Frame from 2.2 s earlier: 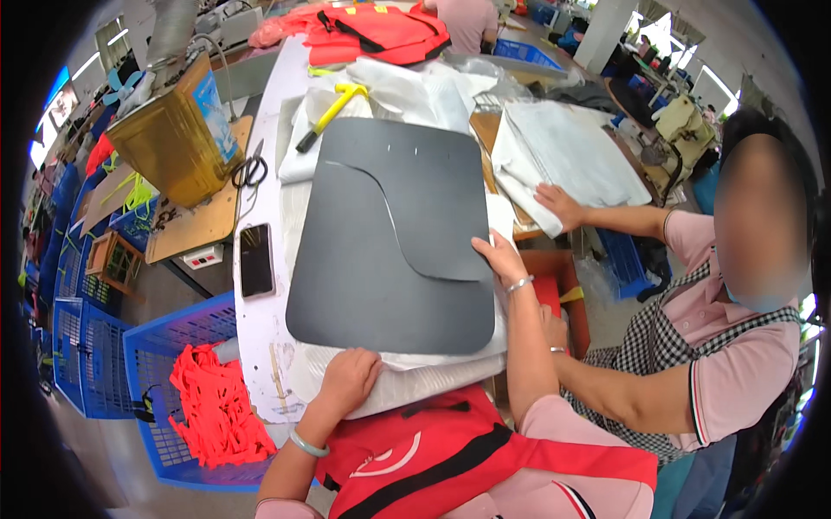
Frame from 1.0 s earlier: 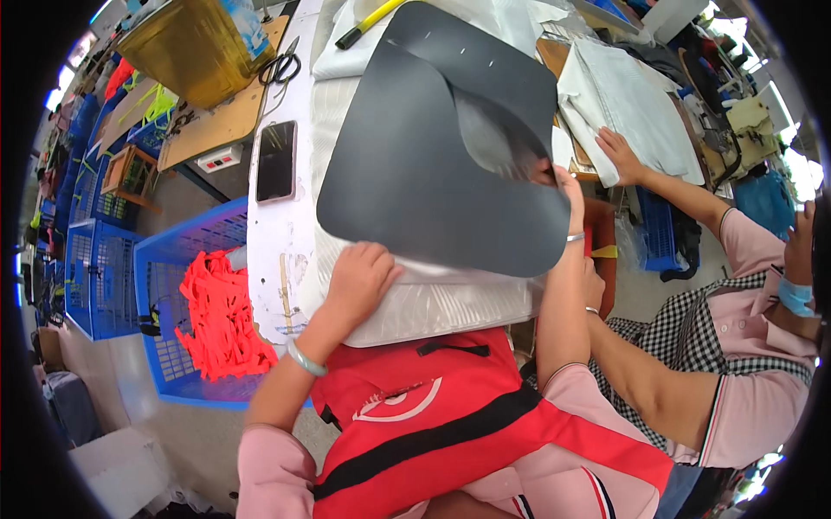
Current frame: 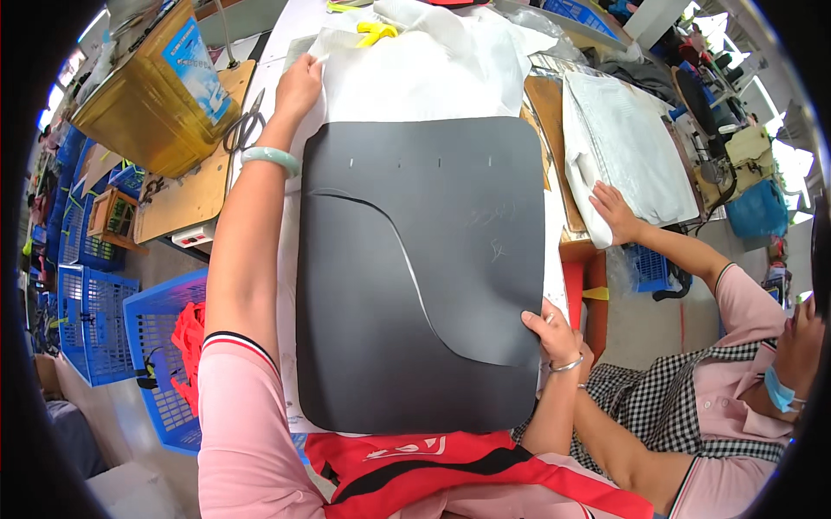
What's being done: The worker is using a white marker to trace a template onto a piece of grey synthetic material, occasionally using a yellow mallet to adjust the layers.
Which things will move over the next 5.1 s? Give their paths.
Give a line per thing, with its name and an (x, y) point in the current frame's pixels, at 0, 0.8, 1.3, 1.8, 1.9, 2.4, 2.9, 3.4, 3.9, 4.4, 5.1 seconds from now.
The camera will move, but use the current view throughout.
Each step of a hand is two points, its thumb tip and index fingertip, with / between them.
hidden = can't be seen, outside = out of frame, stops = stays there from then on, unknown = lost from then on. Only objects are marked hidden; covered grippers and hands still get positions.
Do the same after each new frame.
dark grey template with curved slit: (418, 275) (442, 243) (445, 228) (439, 203) (436, 194) (413, 161) (436, 213) (423, 251) (421, 253) (426, 265) (416, 269)
yellow hammer: (370, 36) (370, 36) (370, 36) (307, 52) (296, 50) (340, 84) (348, 62) (339, 72) stops
white marker: (549, 318) (569, 273) (572, 253) (566, 228) (560, 222) (535, 181) (567, 264) (540, 283) (531, 247) (540, 253) (540, 246)
white patterned fabric sheet: (415, 84) (418, 113) (436, 51) stops
left hand: (321, 63)/(316, 64) (307, 78)/(305, 90) (329, 92)/(319, 96) (286, 78)/(281, 89) (270, 86)/(266, 96) (297, 129)/(287, 125) (333, 78)/(319, 81) (315, 124)/(312, 108) (357, 387)/(334, 349) (361, 392)/(339, 359) (355, 396)/(327, 363)
right hand: (525, 312)/(519, 288) (552, 261)/(548, 244) (552, 239)/(551, 226) (545, 211)/(544, 209) (539, 204)/(541, 206) (515, 169)/(513, 162) (542, 251)/(538, 238) (523, 272)/(527, 273) (525, 240)/(532, 243) (533, 244)/(541, 244) (531, 237)/(542, 235)

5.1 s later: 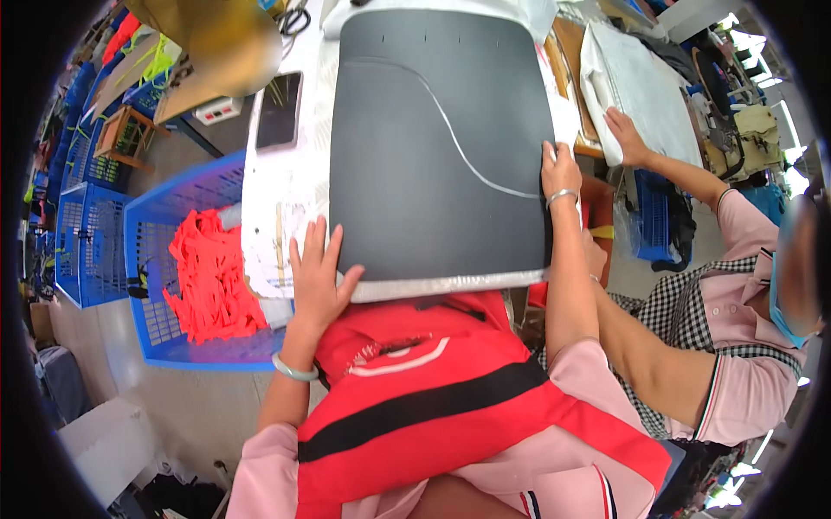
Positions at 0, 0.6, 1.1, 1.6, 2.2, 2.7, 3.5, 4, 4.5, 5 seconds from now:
dark grey template with curved slit: (439, 145) (433, 149) (433, 151) (428, 166) (425, 170) (425, 167) (421, 157) stops
left hand: (360, 269)/(338, 227) (364, 291)/(332, 238) (359, 295)/(332, 244) (353, 293)/(325, 245) (351, 292)/(325, 245) (352, 290)/(332, 248) stops

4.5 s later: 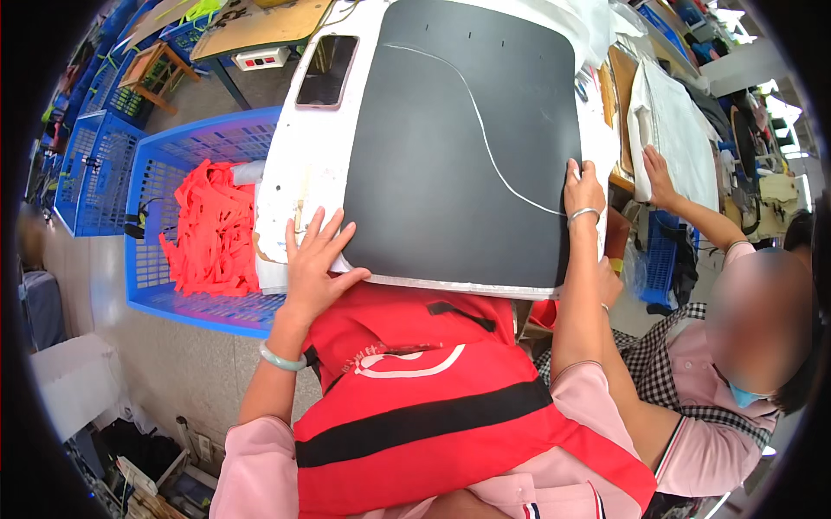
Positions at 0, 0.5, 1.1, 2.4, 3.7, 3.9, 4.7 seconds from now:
dark grey template with curved slit: (465, 145) (465, 151) (474, 176) (460, 150) (469, 149) stops
white marker: (576, 173) (571, 172) (574, 167) (569, 181) (407, 48) (398, 47) (540, 207)
left hand: (365, 275)/(352, 226) (365, 273)/(353, 225) (434, 122)/(412, 87) (428, 137)/(406, 99) (425, 141)/(406, 104) (425, 143)/(407, 105) (417, 141)/(399, 104)
right hand: (572, 160)/(581, 169) (567, 163)/(582, 164) (567, 160)/(582, 160) (562, 171)/(575, 170) (402, 43)/(401, 48) (392, 44)/(394, 49) (536, 201)/(537, 206)

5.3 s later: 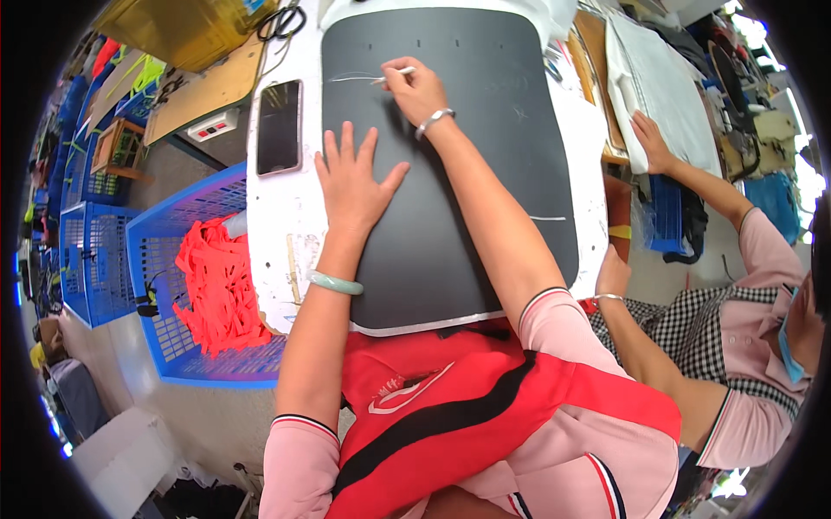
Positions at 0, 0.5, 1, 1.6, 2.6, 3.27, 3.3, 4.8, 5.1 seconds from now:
dark grey template with curved slit: (435, 169) (435, 169) (435, 169) (435, 169) (435, 169) (489, 169) (489, 169) (513, 153) (511, 158)
white marker: (395, 75) (346, 73) (468, 139) (582, 210) (579, 181) (608, 185) (612, 187) (631, 172) (629, 170)
white patterned fabric sheet: (428, 324) (428, 324) (428, 324) (428, 324) (428, 324) (428, 324) (428, 324) (364, 182) (362, 187)
left hand: (399, 168)/(367, 133) (401, 169)/(369, 133) (399, 166)/(367, 130) (394, 169)/(363, 134) (396, 166)/(364, 127) (374, 240)/(361, 195) (375, 257)/(366, 211) (398, 272)/(393, 264) (399, 266)/(394, 262)
right hand: (386, 73)/(380, 75) (342, 71)/(344, 74) (462, 136)/(465, 137) (578, 205)/(579, 211) (580, 183)/(577, 174) (591, 175)/(587, 164) (594, 175)/(590, 164) (615, 164)/(610, 152) (611, 160)/(606, 146)

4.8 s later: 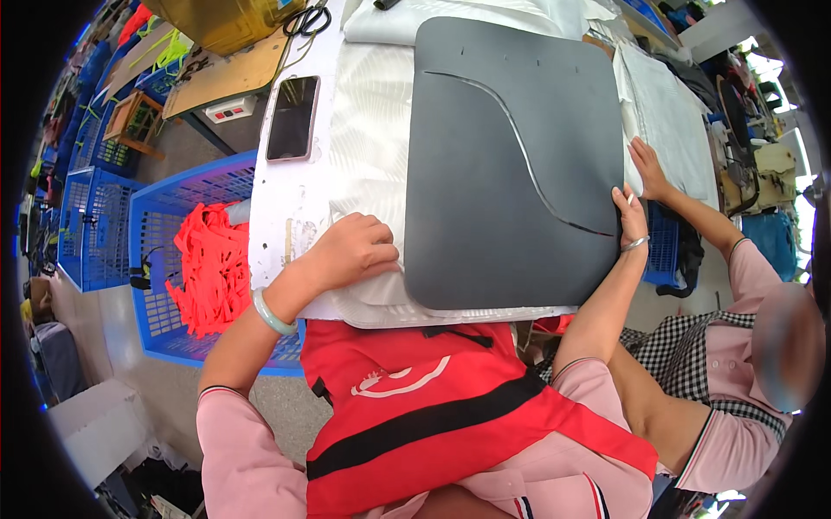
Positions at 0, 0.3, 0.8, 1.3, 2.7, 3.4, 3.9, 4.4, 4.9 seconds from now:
dark grey template with curved slit: (515, 166) (512, 167) (536, 150) (547, 125) (460, 177) (466, 175) (486, 167) (519, 143) (509, 107)
yellow hammer: (387, 3) (387, 3) (387, 3) (387, 3) (387, 3) (387, 3) (387, 3) outside outside
white marker: (630, 199) (627, 196) (644, 194) (662, 192) (592, 242) (598, 255) (613, 207) (630, 205) (623, 167)
white patterned fabric sheet: (371, 175) (369, 179) (371, 147) (377, 100) outside outside outside stops
left hand: (392, 265)/(388, 257) (393, 260)/(390, 256) (401, 226)/(407, 216) (405, 141)/(405, 141) unknown
right hand: (614, 189)/(611, 178) (611, 185)/(608, 172) (638, 192)/(638, 174) (647, 175)/(645, 158) (572, 227)/(569, 206) (578, 236)/(575, 213) (596, 190)/(595, 172) (614, 183)/(614, 172) (609, 147)/(609, 143)

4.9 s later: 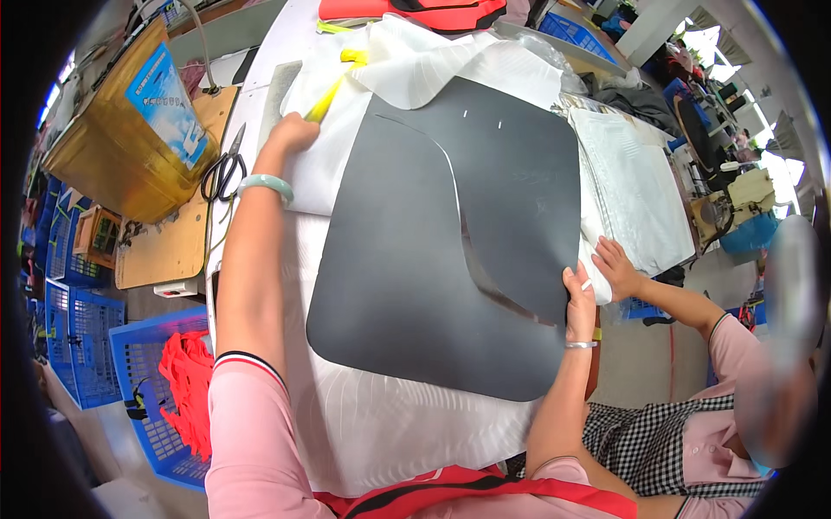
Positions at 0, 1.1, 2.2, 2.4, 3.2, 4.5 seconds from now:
dark grey template with curved slit: (457, 240) (437, 213) (434, 302) (431, 309) (427, 312) (431, 323)
yellow hammer: (327, 99) (334, 109) (329, 125) (329, 125) (329, 125) hidden
white marker: (586, 284) (564, 244) (546, 305) (545, 296) (553, 311) (556, 300)
left hand: (317, 127)/(298, 125) (317, 138)/(305, 157) (368, 426)/(360, 403) (380, 448)/(362, 417) (390, 464)/(369, 433) (349, 462)/(312, 437)
right hand: (569, 270)/(569, 256) (548, 231)/(549, 218) (542, 299)/(546, 291) (541, 292)/(544, 282) (551, 303)/(554, 292) (543, 293)/(547, 285)

